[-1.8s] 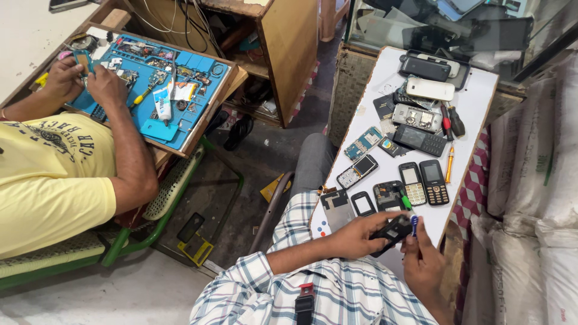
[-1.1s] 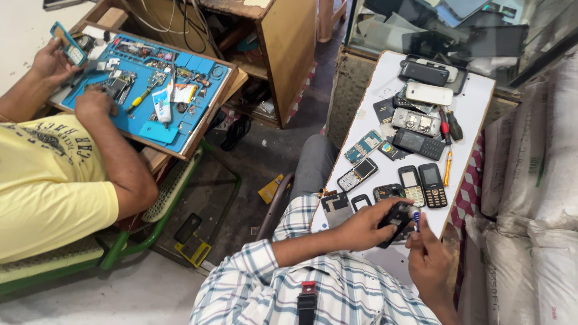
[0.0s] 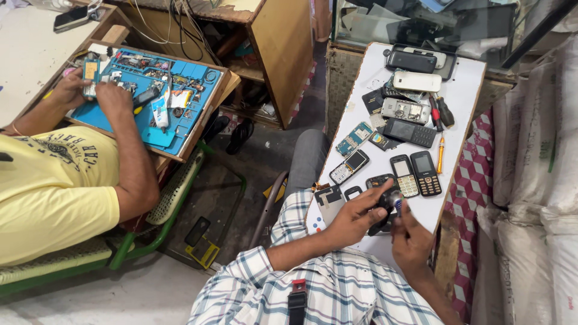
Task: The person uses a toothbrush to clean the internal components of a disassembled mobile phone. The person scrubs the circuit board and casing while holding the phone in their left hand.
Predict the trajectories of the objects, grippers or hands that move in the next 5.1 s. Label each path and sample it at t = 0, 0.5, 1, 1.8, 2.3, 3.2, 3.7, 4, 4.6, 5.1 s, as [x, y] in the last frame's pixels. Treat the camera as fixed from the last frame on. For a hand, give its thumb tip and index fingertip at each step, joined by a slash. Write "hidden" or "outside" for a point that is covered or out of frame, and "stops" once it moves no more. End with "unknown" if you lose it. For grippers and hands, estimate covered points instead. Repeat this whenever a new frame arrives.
black phone inner frame: [384, 211] [378, 213] [381, 211] [380, 214] [377, 213] [382, 221] [379, 222] [383, 219] [377, 214] [377, 216]
left hand: [385, 213]/[391, 184] [384, 219]/[389, 186] [386, 228]/[390, 191] [387, 225]/[385, 188] [386, 222]/[384, 187] [387, 234]/[387, 197] [385, 226]/[387, 189] [386, 228]/[390, 193] [380, 219]/[381, 186] [378, 221]/[381, 189]

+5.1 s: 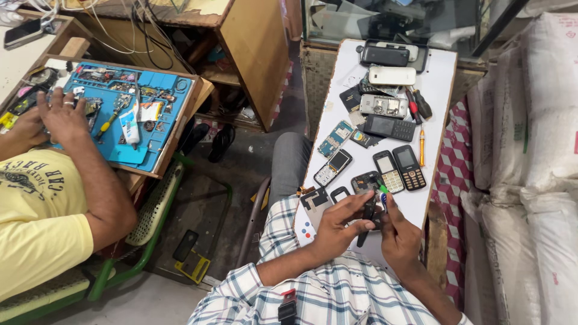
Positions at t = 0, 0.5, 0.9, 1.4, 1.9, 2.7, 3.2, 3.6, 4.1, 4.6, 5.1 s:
blue and white toothbrush: [385, 204] [383, 202] [368, 216] [368, 201] [378, 198] [378, 203] [370, 208] [384, 199] [369, 210] [368, 206] [370, 200]
black phone inner frame: [367, 218] [367, 220] [363, 214] [357, 209] [361, 217] [358, 214] [358, 211] [362, 214] [356, 207] stops
left hand: [369, 223]/[368, 190] [368, 225]/[365, 193] [364, 221]/[364, 189] [363, 217]/[359, 182] [367, 220]/[364, 184] [363, 216]/[364, 185] [363, 216]/[362, 184] [364, 217]/[363, 187] [361, 213]/[361, 186] [361, 211]/[359, 180] [357, 206]/[355, 177]
right hand: [383, 218]/[387, 196] [385, 216]/[387, 193] [373, 230]/[372, 209] [376, 216]/[373, 194] [381, 212]/[382, 191] [380, 210]/[380, 194] [376, 216]/[373, 198] [381, 207]/[384, 187] [369, 217]/[371, 200] [369, 213]/[371, 194] [373, 211]/[372, 191]

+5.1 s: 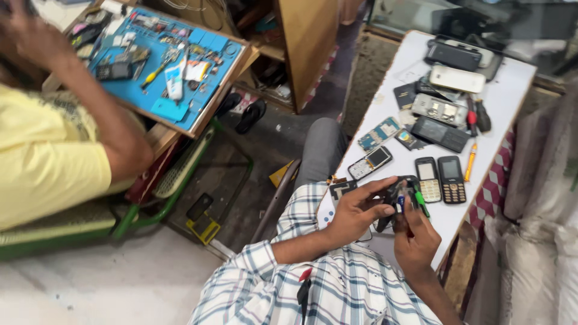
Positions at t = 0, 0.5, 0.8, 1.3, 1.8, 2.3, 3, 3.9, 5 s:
blue and white toothbrush: [401, 205] [414, 203] [408, 204] [411, 206] [418, 202] [394, 206] [376, 216] [393, 207] [381, 212]
black phone inner frame: [388, 206] [393, 211] [393, 209] [394, 211] [393, 215] [387, 198] [389, 190] [382, 195] [389, 199]
left hand: [389, 209]/[392, 178] [394, 220]/[398, 187] [392, 219]/[397, 186] [396, 223]/[401, 191] [395, 221]/[402, 191] [387, 207]/[388, 175] [379, 182]/[396, 162] [371, 184]/[393, 171] [384, 182]/[393, 196]
right hand: [400, 216]/[406, 196] [410, 214]/[417, 198] [408, 217]/[413, 196] [409, 218]/[416, 200] [411, 214]/[421, 195] [394, 220]/[399, 199] [381, 226]/[379, 207] [397, 215]/[397, 195] [384, 227]/[375, 210]

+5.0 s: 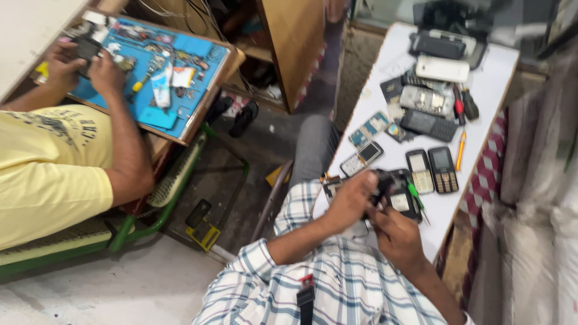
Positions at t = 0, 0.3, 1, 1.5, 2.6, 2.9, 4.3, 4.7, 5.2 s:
blue and white toothbrush: [373, 204] [374, 201] [362, 203] [359, 200] [368, 201] [369, 201] [385, 185] [371, 198] [375, 193]
black phone inner frame: [379, 190] [374, 193] [366, 176] [360, 174] [352, 170] [355, 170] [361, 166] stops
left hand: [372, 174]/[383, 186] [369, 181]/[378, 192] [353, 160]/[375, 168] [351, 163]/[369, 161] [342, 158]/[351, 139] [347, 163]/[356, 139] [369, 170]/[375, 155] [374, 173]/[381, 156] [368, 172]/[375, 158]
right hand: [377, 218]/[366, 202] [381, 209]/[377, 199] [379, 219]/[366, 198] [371, 218]/[360, 195] [376, 208]/[372, 203] [375, 211]/[373, 208] [390, 202]/[389, 181] [380, 211]/[372, 193] [385, 209]/[380, 204]

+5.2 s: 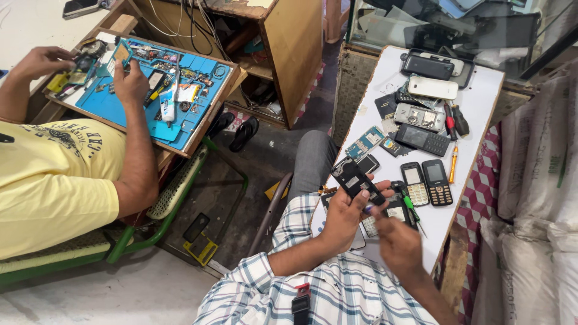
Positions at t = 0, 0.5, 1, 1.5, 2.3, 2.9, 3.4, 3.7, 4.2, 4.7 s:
blue and white toothbrush: [371, 210] [381, 205] [367, 213] [380, 213] [392, 206] [391, 206] [392, 208] [384, 207] [367, 215] [369, 215]
left hand: [365, 189]/[371, 175] [358, 186]/[367, 177] [359, 185]/[371, 179] [362, 186]/[378, 181] [366, 189]/[380, 185] [369, 192]/[384, 191] [367, 191]/[381, 187] [363, 188]/[379, 185] [366, 190]/[379, 186] [368, 189]/[384, 187]
right hand: [381, 226]/[376, 221] [385, 219]/[384, 198] [375, 225]/[367, 207] [384, 220]/[383, 203] [388, 217]/[386, 209] [391, 217]/[390, 211] [391, 216]/[393, 201] [387, 218]/[386, 202] [377, 227]/[366, 210] [377, 223]/[370, 208]

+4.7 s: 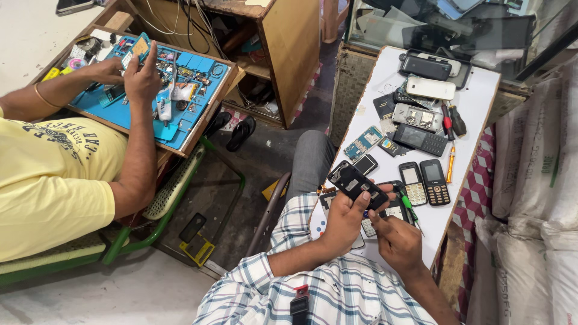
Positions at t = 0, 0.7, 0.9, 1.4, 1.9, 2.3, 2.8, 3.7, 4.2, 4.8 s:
blue and white toothbrush: [368, 215] [369, 216] [381, 217] [367, 212] [369, 212] [392, 207] [499, 248] [458, 203] [449, 201] [441, 212]
black phone inner frame: [358, 186] [357, 186] [355, 185] [357, 183] [360, 187] [359, 187] [338, 166] [324, 181] [316, 173] [313, 178]
left hand: [366, 190]/[382, 187] [366, 190]/[382, 186] [363, 189]/[380, 187] [366, 190]/[380, 188] [369, 197]/[380, 183] [369, 198]/[380, 187] [341, 168]/[337, 165] [327, 179]/[329, 176] [320, 167]/[319, 168] [319, 169]/[318, 171]
right hand: [375, 223]/[369, 208] [377, 226]/[371, 211] [383, 220]/[378, 218] [377, 224]/[374, 212] [377, 227]/[370, 209] [398, 218]/[395, 222] [482, 240]/[486, 235] [447, 198]/[457, 192] [437, 198]/[442, 192] [431, 208]/[434, 218]

